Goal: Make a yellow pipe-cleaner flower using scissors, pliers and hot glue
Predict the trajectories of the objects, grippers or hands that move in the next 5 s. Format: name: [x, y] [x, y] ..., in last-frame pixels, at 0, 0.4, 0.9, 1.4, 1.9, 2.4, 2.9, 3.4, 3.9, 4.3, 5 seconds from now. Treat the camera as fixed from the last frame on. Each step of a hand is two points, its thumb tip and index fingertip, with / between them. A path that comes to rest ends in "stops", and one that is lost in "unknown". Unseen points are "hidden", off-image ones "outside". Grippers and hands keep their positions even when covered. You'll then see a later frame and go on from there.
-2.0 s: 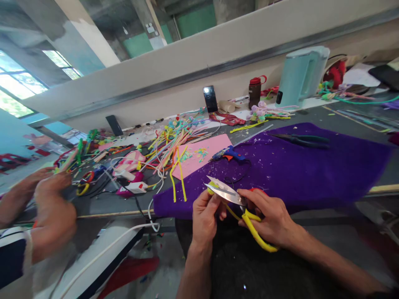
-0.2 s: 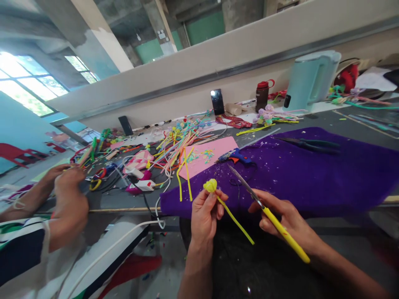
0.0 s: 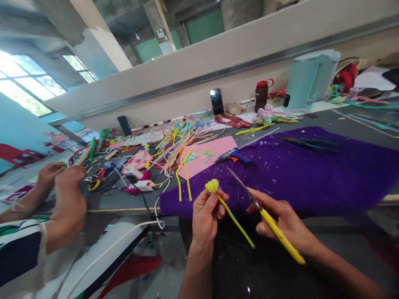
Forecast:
scissors with yellow and red handles: [259, 208] [245, 210] [242, 210] [243, 210] [243, 210] [243, 209] [252, 213] [245, 212] stops
right hand: [256, 225]/[247, 192] [244, 225]/[241, 193] [241, 221]/[240, 193] [241, 222]/[239, 194] [242, 219]/[241, 195] [244, 218]/[241, 196] [252, 226]/[247, 198] [245, 222]/[243, 196] [245, 221]/[243, 198] stops

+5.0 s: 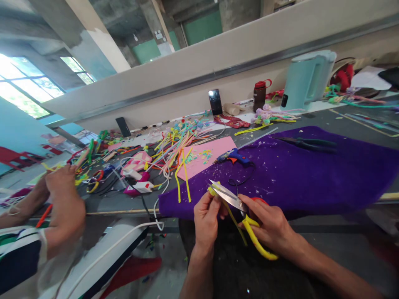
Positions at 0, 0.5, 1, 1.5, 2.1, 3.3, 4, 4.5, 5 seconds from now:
yellow pipe-cleaner flower: [213, 189] [214, 189] [212, 189] [210, 189] [211, 189] [214, 190] [220, 194] [218, 198] [209, 192]
scissors with yellow and red handles: [244, 213] [245, 213] [253, 213] [251, 214] [245, 215] [248, 211] [242, 193] [242, 196] [254, 209]
left hand: [220, 197]/[224, 199] [220, 197]/[223, 198] [216, 196]/[220, 195] [215, 196]/[219, 197] [217, 197]/[220, 200] [218, 199]/[223, 204] [225, 200]/[228, 199] [227, 204]/[226, 200] [216, 197]/[218, 196]
right hand: [247, 222]/[240, 197] [248, 221]/[241, 199] [252, 228]/[247, 201] [250, 228]/[246, 199] [246, 228]/[241, 201] [246, 224]/[243, 200] [231, 211]/[231, 188] [230, 211]/[231, 189] [247, 224]/[242, 198]

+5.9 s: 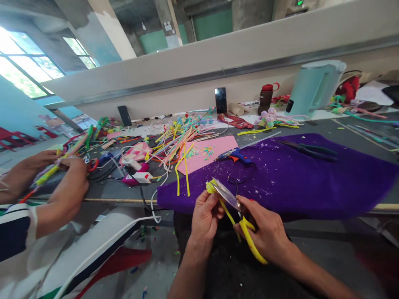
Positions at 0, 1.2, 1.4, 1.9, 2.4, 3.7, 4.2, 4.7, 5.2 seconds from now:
yellow pipe-cleaner flower: [211, 187] [207, 186] [207, 186] [209, 187] [210, 187] [212, 192] [212, 192] [211, 191] [202, 190]
scissors with yellow and red handles: [241, 215] [240, 216] [240, 216] [240, 218] [240, 218] [244, 217] [244, 218] [244, 218] [251, 218]
left hand: [219, 193]/[219, 195] [214, 193]/[214, 193] [214, 193]/[213, 193] [216, 194]/[217, 196] [216, 195]/[217, 196] [218, 198]/[220, 199] [219, 199]/[221, 199] [217, 197]/[219, 198] [208, 195]/[213, 196]
right hand: [240, 224]/[238, 199] [239, 227]/[238, 202] [239, 226]/[238, 202] [238, 228]/[236, 203] [239, 228]/[238, 203] [242, 229]/[242, 203] [241, 228]/[241, 203] [243, 227]/[241, 202] [249, 231]/[244, 204]

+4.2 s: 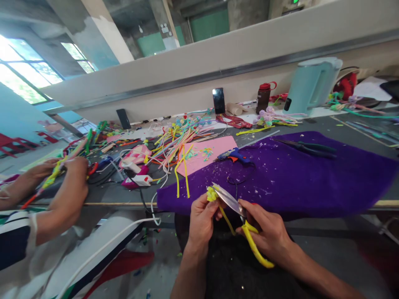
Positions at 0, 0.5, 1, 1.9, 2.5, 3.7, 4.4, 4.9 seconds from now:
yellow pipe-cleaner flower: [211, 194] [210, 193] [201, 192] [206, 196] [211, 195] [215, 198] [215, 201] [217, 203]
scissors with yellow and red handles: [244, 218] [244, 219] [250, 218] [246, 222] [252, 223] [253, 223] [249, 223] [248, 223]
left hand: [218, 200]/[220, 201] [216, 199]/[218, 200] [207, 196]/[212, 198] [210, 200]/[215, 202] [212, 201]/[218, 202] [214, 204]/[219, 208] [215, 205]/[219, 212] [218, 207]/[221, 213]
right hand: [241, 229]/[241, 203] [243, 228]/[240, 203] [249, 232]/[244, 205] [245, 234]/[242, 208] [252, 234]/[246, 208] [253, 235]/[245, 210] [251, 238]/[240, 211] [250, 238]/[240, 211]

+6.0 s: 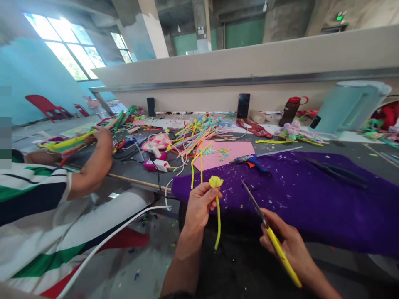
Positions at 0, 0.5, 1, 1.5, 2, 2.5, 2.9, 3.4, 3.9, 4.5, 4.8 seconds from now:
yellow pipe-cleaner flower: [216, 183] [218, 185] [223, 189] [225, 190] [221, 187] [218, 183] [219, 183] [224, 184] [217, 180] [221, 181] [223, 180]
scissors with yellow and red handles: [266, 224] [261, 226] [258, 228] [257, 225] [268, 224] [304, 185] [297, 172] [296, 175] stops
dark green-handled pliers: [334, 172] [334, 172] [334, 172] [334, 172] [334, 172] [334, 172] [334, 172] [334, 172] [334, 172] [328, 163] [324, 161]
left hand: [218, 190]/[218, 190] [220, 192]/[219, 192] [224, 195]/[224, 194] [226, 195]/[227, 195] [224, 193]/[222, 192] [222, 189]/[219, 190] [222, 192]/[217, 191] [225, 192]/[220, 193] [222, 188]/[217, 187] [225, 189]/[219, 187] [227, 189]/[221, 188]
right hand: [262, 238]/[258, 212] [259, 239]/[255, 212] [255, 239]/[255, 212] [254, 235]/[254, 209] [271, 235]/[267, 209] [303, 193]/[304, 177] [301, 183]/[300, 169] [296, 186]/[292, 177] [269, 200]/[263, 198] [339, 172]/[337, 163] [330, 168]/[334, 160]

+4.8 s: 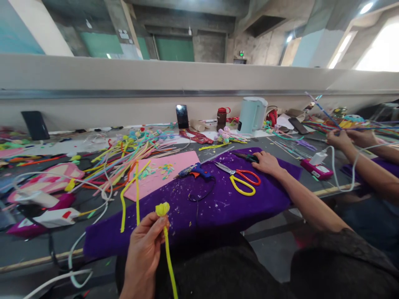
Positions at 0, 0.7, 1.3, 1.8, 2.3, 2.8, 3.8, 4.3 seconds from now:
yellow pipe-cleaner flower: [163, 209] [160, 208] [160, 214] [159, 212] [181, 195] [188, 185] [177, 160] [184, 160]
dark green-handled pliers: [249, 158] [259, 151] [238, 157] [203, 172] [187, 186] [193, 175] [197, 163] [199, 158]
left hand: [168, 218]/[162, 220] [165, 217]/[160, 220] [163, 222]/[160, 228] [161, 221]/[162, 221] [182, 204]/[184, 201] [190, 193]/[191, 190] [177, 162]/[180, 167] [185, 163]/[187, 165]
right hand: [253, 162]/[255, 155] [259, 157]/[261, 152] [247, 160]/[243, 164] [212, 185]/[207, 179] [195, 204]/[197, 200] [203, 183]/[207, 190] unknown

